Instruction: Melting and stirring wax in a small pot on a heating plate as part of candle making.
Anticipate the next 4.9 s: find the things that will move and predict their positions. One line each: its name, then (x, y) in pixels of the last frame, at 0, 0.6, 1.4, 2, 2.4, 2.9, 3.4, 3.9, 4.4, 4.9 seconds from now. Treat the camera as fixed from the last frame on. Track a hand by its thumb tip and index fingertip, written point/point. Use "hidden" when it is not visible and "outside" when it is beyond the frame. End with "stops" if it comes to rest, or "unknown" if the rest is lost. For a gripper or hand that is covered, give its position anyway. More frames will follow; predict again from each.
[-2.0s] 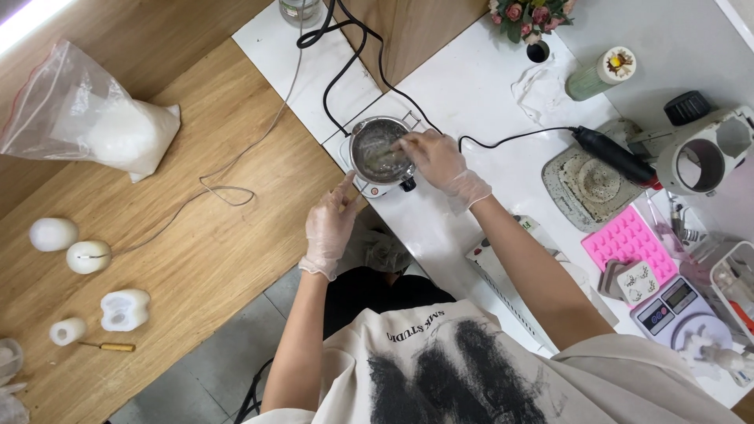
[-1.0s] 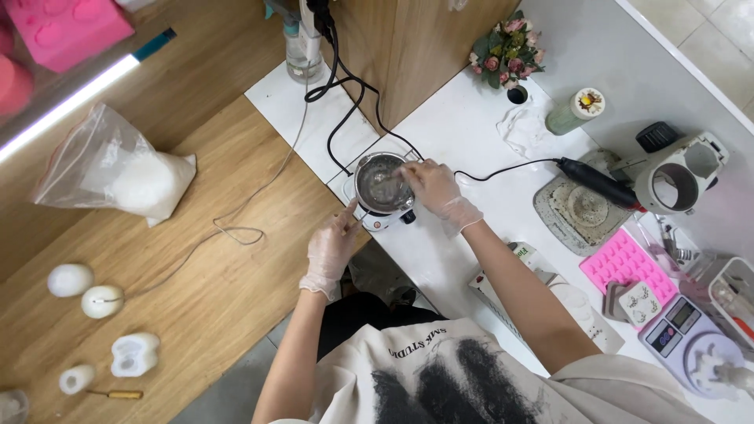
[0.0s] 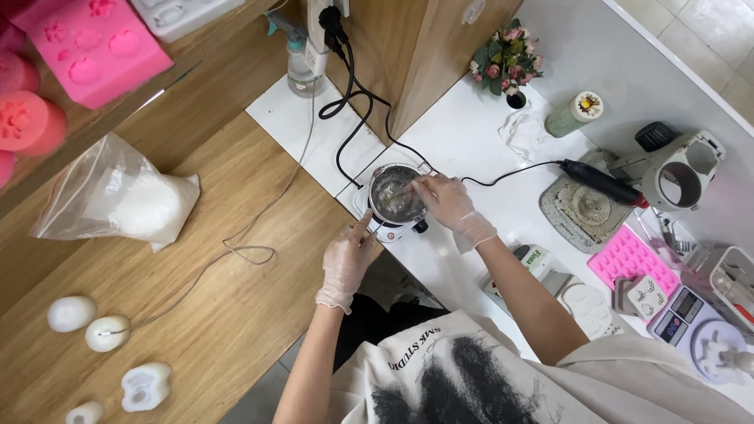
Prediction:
gold metal stirring spoon: (405, 191) (405, 183) (408, 181) (405, 195) (418, 194) (420, 186) (415, 184) (413, 189) (411, 186) (414, 193)
right hand: (416, 185)/(412, 191) (413, 173)/(407, 178) (417, 171)/(410, 177) (413, 191)/(413, 189) (429, 181)/(426, 188) (432, 179)/(432, 181) (424, 177)/(429, 178) (419, 177)/(422, 184) (419, 174)/(416, 184) (425, 180)/(421, 191)

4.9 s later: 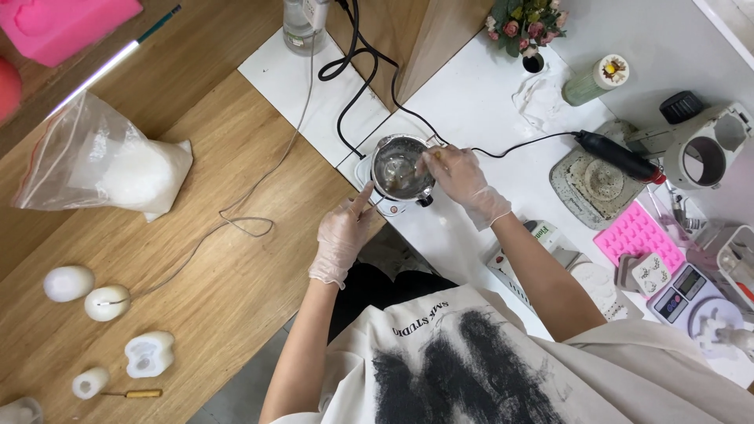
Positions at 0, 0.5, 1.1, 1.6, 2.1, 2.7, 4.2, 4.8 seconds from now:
right hand: (431, 151)/(427, 163) (426, 156)/(424, 168) (435, 142)/(432, 149) (422, 149)/(416, 161) (423, 152)/(422, 154) (430, 150)/(433, 147) (427, 151)/(427, 161) (435, 142)/(428, 156)

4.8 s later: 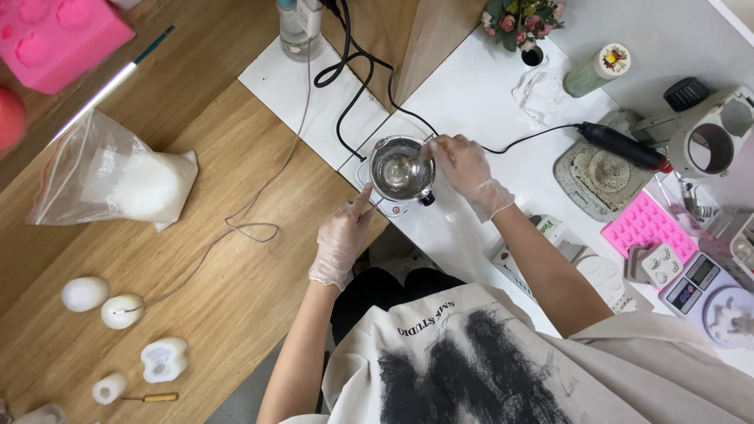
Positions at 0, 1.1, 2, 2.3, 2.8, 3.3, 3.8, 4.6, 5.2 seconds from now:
right hand: (433, 144)/(427, 157) (438, 138)/(433, 149) (430, 149)/(427, 157) (423, 159)/(421, 170) (435, 144)/(429, 154) (433, 141)/(428, 151) (431, 148)/(425, 157) (427, 157)/(423, 166) (429, 155)/(425, 164)

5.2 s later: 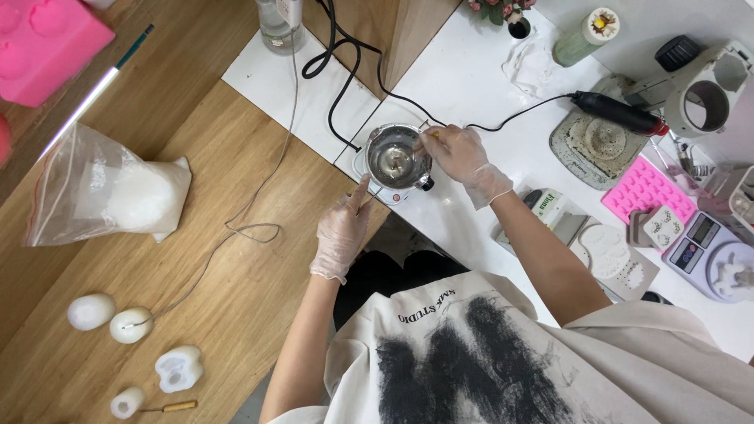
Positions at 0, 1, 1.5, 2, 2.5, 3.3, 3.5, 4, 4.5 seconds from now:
right hand: (422, 135)/(419, 145) (428, 122)/(423, 134) (422, 134)/(420, 143) (429, 124)/(424, 134) (418, 133)/(416, 143) (435, 169)/(444, 160) (425, 189)/(434, 180) (429, 181)/(424, 184) (438, 182)/(419, 201)

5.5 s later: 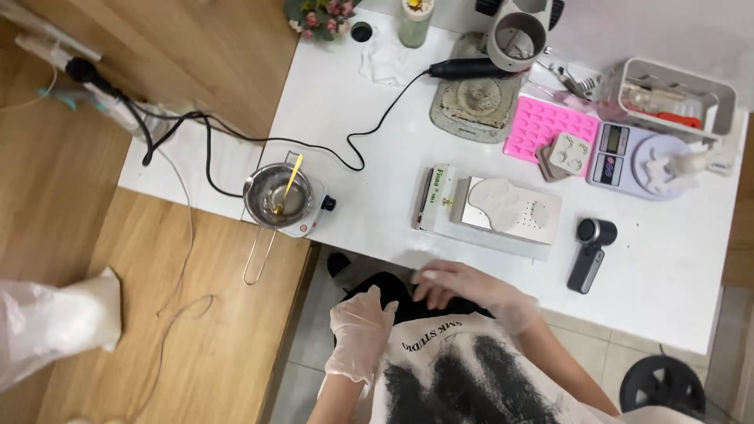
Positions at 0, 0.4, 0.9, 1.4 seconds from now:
left hand: (396, 305)/(373, 303) (375, 315)/(347, 306) (326, 318)/(304, 315) (321, 312)/(300, 301)
right hand: (427, 275)/(416, 280) (349, 193)/(337, 217) (337, 209)/(340, 206) (340, 211)/(346, 204)

